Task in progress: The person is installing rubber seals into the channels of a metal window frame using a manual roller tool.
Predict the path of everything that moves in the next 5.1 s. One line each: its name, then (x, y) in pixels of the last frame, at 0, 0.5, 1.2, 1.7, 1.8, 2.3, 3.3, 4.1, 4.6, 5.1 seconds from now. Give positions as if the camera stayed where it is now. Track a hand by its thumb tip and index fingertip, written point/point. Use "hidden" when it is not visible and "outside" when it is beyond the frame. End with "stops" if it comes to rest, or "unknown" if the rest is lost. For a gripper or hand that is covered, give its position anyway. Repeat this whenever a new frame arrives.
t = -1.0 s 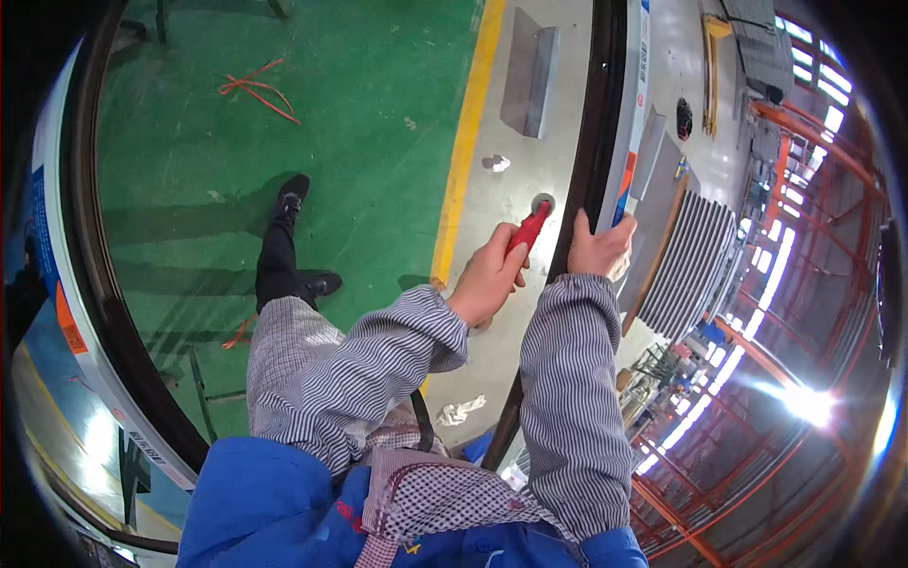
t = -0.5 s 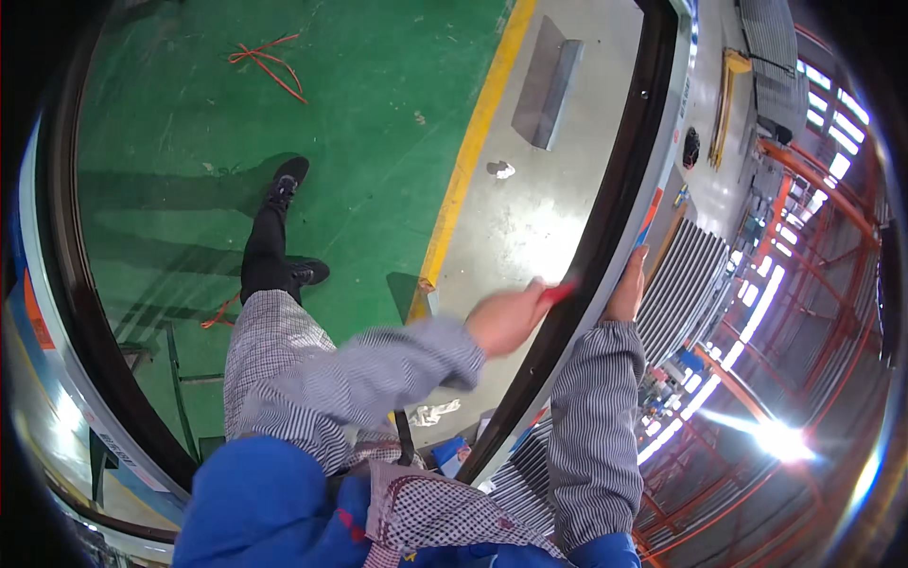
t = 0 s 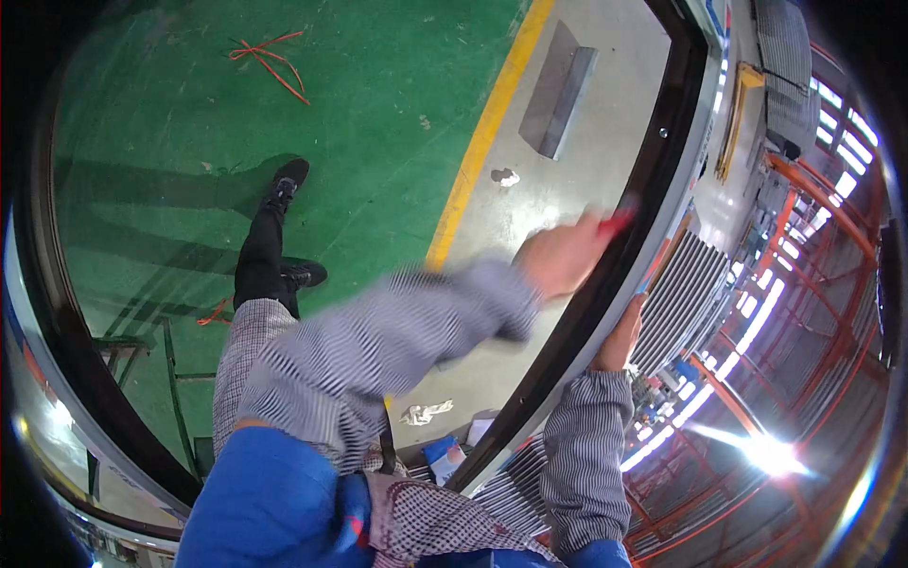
red-handled seal roller tool: (594, 234) (611, 186) (621, 161) (629, 83) (597, 183) (545, 315) (534, 347) (494, 393) (506, 370) (540, 294)
left hand: (600, 232)/(583, 227) (615, 202)/(594, 198) (630, 162)/(612, 167) (639, 97)/(619, 100) (600, 200)/(580, 197) (552, 319)/(543, 307) (537, 358)/(522, 344) (511, 384)/(501, 366) (517, 364)/(502, 355) (541, 323)/(525, 312)
right hand: (641, 292)/(608, 277) (632, 302)/(604, 290) (618, 317)/(599, 314) (609, 302)/(586, 300) (617, 297)/(590, 290) (605, 350)/(577, 329) (595, 347)/(567, 323) (590, 352)/(562, 328) (586, 349)/(557, 328) (577, 350)/(552, 337)

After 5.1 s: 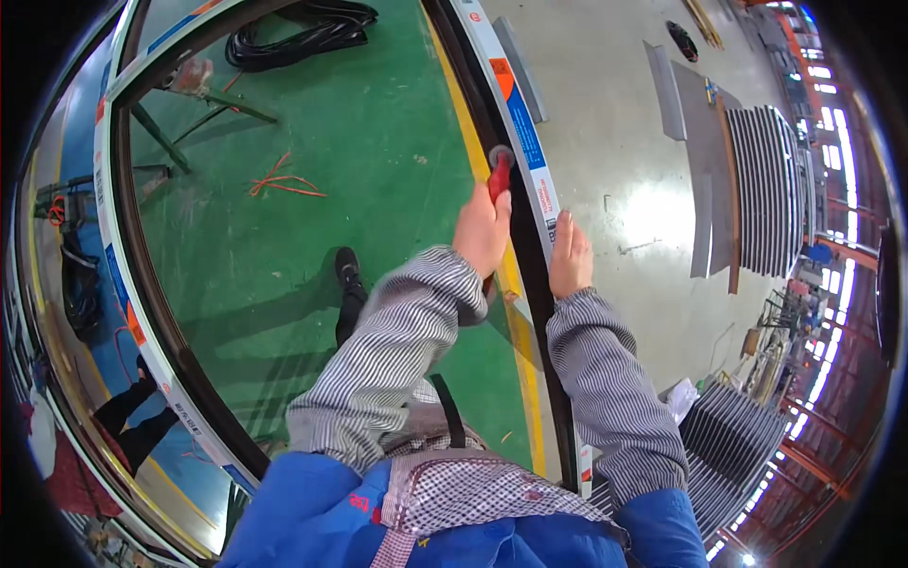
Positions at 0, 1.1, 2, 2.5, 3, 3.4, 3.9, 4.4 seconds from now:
red-handled seal roller tool: (497, 192) (490, 162) (488, 169) (413, 40) (393, 25) (266, 62) (164, 145) (403, 46)
left hand: (513, 214)/(503, 217) (495, 155)/(488, 158) (493, 159)/(487, 162) (419, 25)/(429, 36) (132, 193)/(106, 176) (129, 229)/(112, 221) (143, 225)/(116, 218) (147, 216)/(120, 211)
right hand: (567, 218)/(556, 230) (569, 247)/(572, 246) (568, 259)/(570, 256) (473, 148)/(495, 110) (407, 8)/(387, 19) (287, 36)/(266, 57) (160, 128)/(165, 148) (401, 23)/(393, 42)

